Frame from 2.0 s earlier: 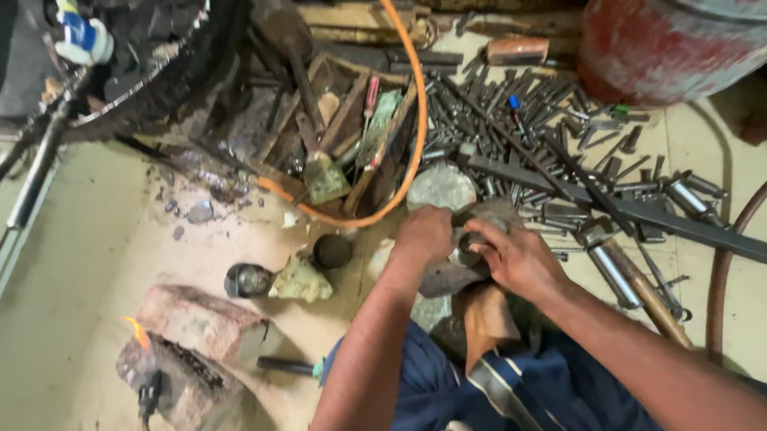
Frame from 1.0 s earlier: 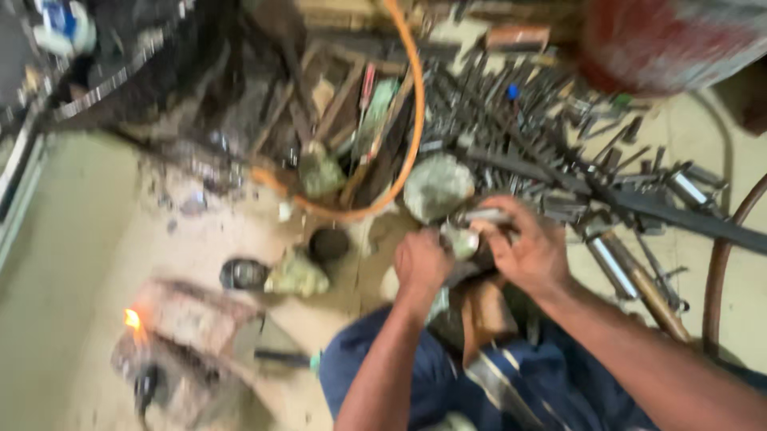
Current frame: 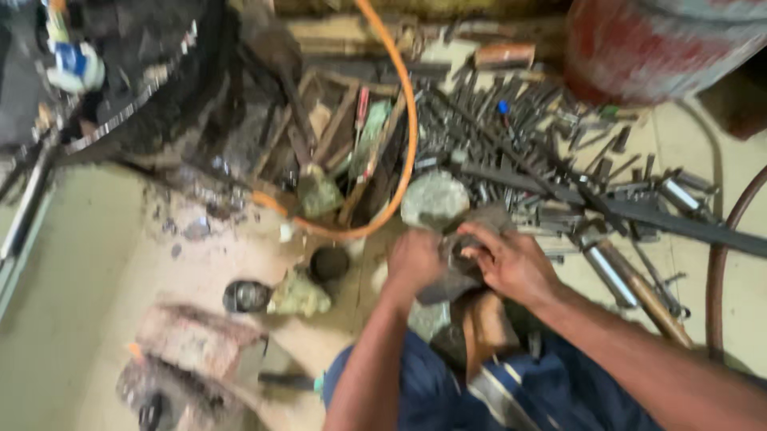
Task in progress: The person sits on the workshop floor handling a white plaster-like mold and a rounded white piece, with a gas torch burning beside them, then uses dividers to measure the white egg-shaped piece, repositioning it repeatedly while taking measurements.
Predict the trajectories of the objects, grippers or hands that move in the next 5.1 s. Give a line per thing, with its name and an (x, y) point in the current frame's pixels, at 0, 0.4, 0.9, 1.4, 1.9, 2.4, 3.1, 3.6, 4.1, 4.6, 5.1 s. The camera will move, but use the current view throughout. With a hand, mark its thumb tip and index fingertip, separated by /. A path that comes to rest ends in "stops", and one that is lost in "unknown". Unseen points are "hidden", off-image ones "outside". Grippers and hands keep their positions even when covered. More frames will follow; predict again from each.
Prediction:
steel doming punch: (467, 247) (478, 230) (474, 241) (467, 244) (472, 241) (476, 236) (472, 242) (476, 240) (469, 246) (472, 245) (475, 234)
left hand: (439, 256)/(440, 246) (451, 263)/(441, 258) (453, 255)/(435, 255) (442, 257)/(439, 251) (457, 266)/(441, 263) (439, 247)/(436, 245) (460, 269)/(444, 258) (443, 242)/(440, 238) (446, 255)/(440, 249) (441, 243)/(436, 238) (443, 253)/(436, 251)

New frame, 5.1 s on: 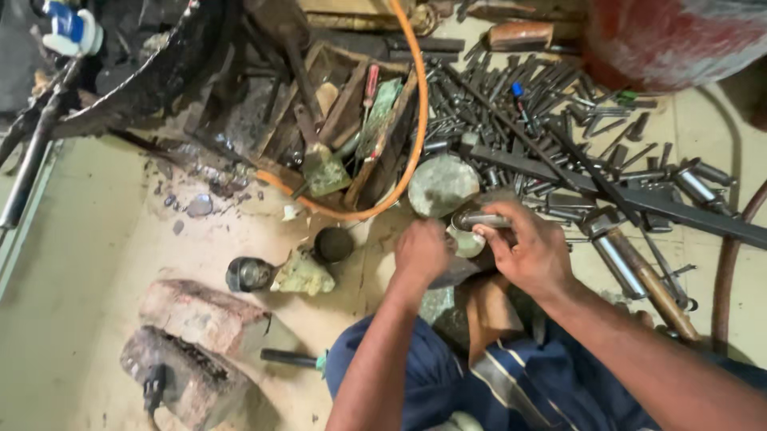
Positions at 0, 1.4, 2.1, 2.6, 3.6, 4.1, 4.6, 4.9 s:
white dome-shaped piece: (466, 242) (460, 234) (453, 222) (461, 225) (560, 408) (536, 378) (557, 404) (562, 422)
steel doming punch: (482, 220) (491, 224) (556, 367) (542, 369) (571, 384) stops
left hand: (447, 238)/(440, 236) (452, 246)/(444, 244) (457, 244)/(451, 234) (472, 241)/(467, 227) (526, 393)/(534, 382) (511, 389)/(513, 365) (542, 423)/(547, 405) outside/(558, 399)
right hand: (473, 231)/(479, 207) (487, 230)/(498, 200) (545, 397)/(539, 352) (543, 370)/(543, 334) outside/(557, 364) (570, 408)/(557, 352) (581, 418)/(559, 392) outside/(563, 406)

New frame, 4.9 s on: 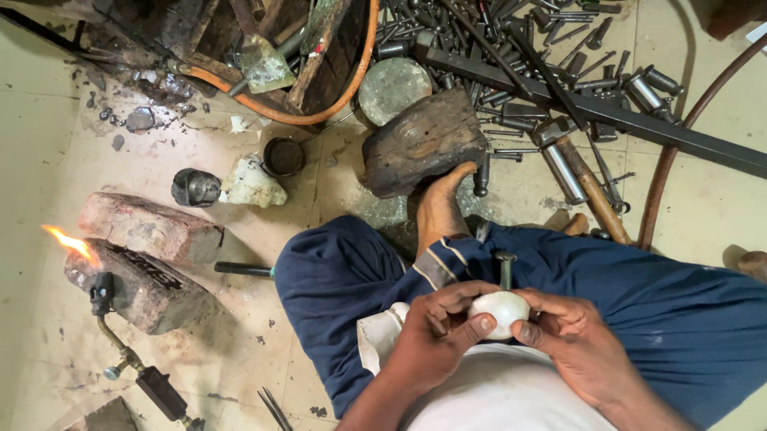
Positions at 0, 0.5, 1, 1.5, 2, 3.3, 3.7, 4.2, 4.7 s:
white dome-shaped piece: (500, 314) (490, 310) (493, 291) (499, 294) (494, 299) (486, 343) (486, 342) (484, 341) (472, 340)
white cup-shaped mold: (381, 339) (381, 339) (381, 339) (381, 339) (398, 339) (429, 360) (428, 358) (428, 358) (422, 358)
left hand: (493, 320)/(497, 292) (485, 316)/(484, 302) (479, 311)/(490, 294) (461, 322)/(473, 304) (427, 384)/(384, 308) (438, 390)/(427, 328) (439, 381)/(429, 326) (434, 373)/(430, 326) (421, 364)/(428, 327)
right hand: (518, 329)/(504, 304) (507, 320)/(496, 297) (496, 317)/(496, 263) (493, 323)/(487, 261) (505, 305)/(483, 270) (490, 387)/(458, 318) (497, 382)/(463, 312) (492, 378)/(463, 311) (477, 375)/(445, 307)

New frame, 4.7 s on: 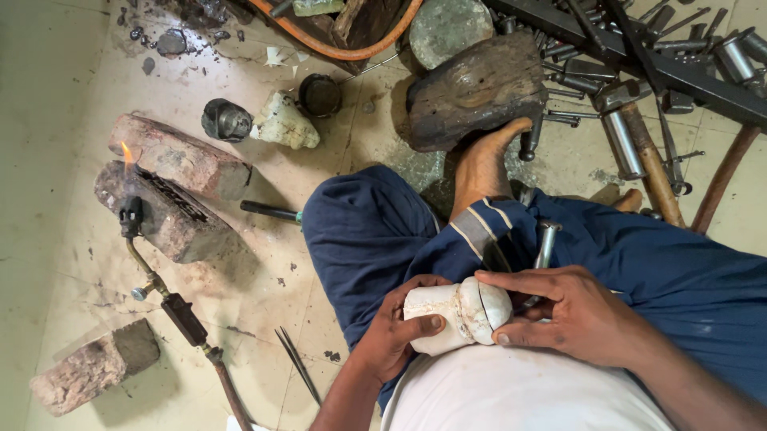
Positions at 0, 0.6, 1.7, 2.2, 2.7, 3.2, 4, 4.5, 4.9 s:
white dome-shaped piece: (496, 306) (461, 271) (453, 267) (454, 267) (460, 270) (461, 270) (494, 258) (454, 267) (464, 261)
white cup-shaped mold: (445, 317) (427, 294) (422, 291) (423, 292) (429, 294) (430, 294) (427, 291) (440, 248) (440, 248)
metal dividers: (669, 146) (669, 146) (669, 146) (669, 146) (669, 146) (669, 146) (669, 146) (669, 146) (651, 142)
left hand: (441, 324)/(449, 289) (404, 264)/(448, 278) (394, 261)/(442, 276) (395, 261)/(442, 276) (404, 262)/(449, 279) (404, 263)/(448, 280) (432, 281)/(410, 233) (445, 232)/(479, 240) (446, 213)/(484, 246)
right hand: (497, 341)/(471, 272) (449, 280)/(450, 252) (443, 277)/(443, 249) (445, 279)/(444, 251) (451, 277)/(449, 254) (451, 277)/(449, 254) (488, 290)/(484, 236) (594, 193)/(605, 184) (633, 158)/(669, 149)

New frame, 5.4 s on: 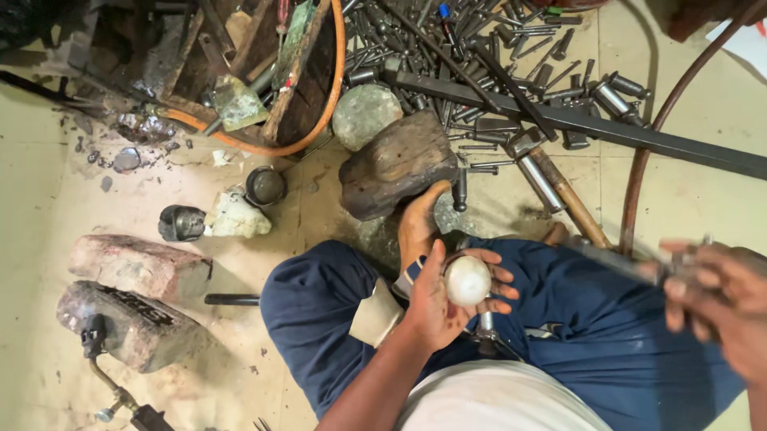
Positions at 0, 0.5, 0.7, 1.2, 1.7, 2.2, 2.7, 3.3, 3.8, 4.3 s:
white dome-shaped piece: (467, 281) (483, 290) (484, 290) (484, 289) (482, 289) (469, 290) (460, 287) (455, 281) (458, 269) (378, 182)
metal dividers: (635, 266) (601, 330) (601, 329) (599, 330) (601, 331) (545, 319) (544, 307) (540, 315) (625, 287) (550, 238)
left hand: (433, 239)/(495, 259) (444, 248)/(505, 271) (448, 247)/(509, 272) (450, 248)/(509, 270) (451, 251)/(508, 269) (447, 259)/(490, 274) (490, 287)/(486, 269) (473, 266)/(485, 261) (483, 273)/(475, 252) (380, 189)/(364, 170)
right hand: (670, 278)/(666, 243) (629, 339)/(633, 314) (628, 339)/(632, 314) (629, 335)/(641, 315) (627, 343)/(640, 312) (573, 335)/(574, 301) (569, 315)/(565, 286) (564, 312)/(557, 297) (654, 300)/(660, 278) (579, 248)/(585, 225)

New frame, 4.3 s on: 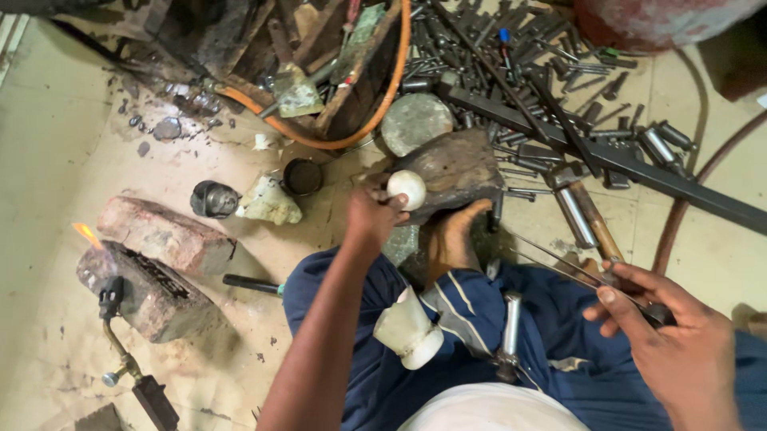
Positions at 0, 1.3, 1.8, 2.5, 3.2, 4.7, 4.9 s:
white dome-shaped piece: (406, 190) (488, 190) (490, 190) (481, 188) (487, 192) (463, 224) (471, 239)
metal dividers: (581, 274) (553, 183) (551, 181) (518, 160) (546, 67) (576, 268) (574, 277)
left hand: (407, 198)/(395, 177) (498, 213)/(481, 171) (500, 213)/(479, 172) (481, 176)/(473, 136) (479, 186)/(494, 164) (443, 227)/(448, 223) (451, 239)/(457, 231)
right hand: (608, 290)/(615, 267) (565, 185)/(570, 168) (561, 182)/(565, 161) (516, 162)/(509, 138) (462, 127)/outside (619, 286)/(632, 257) (613, 293)/(624, 262)

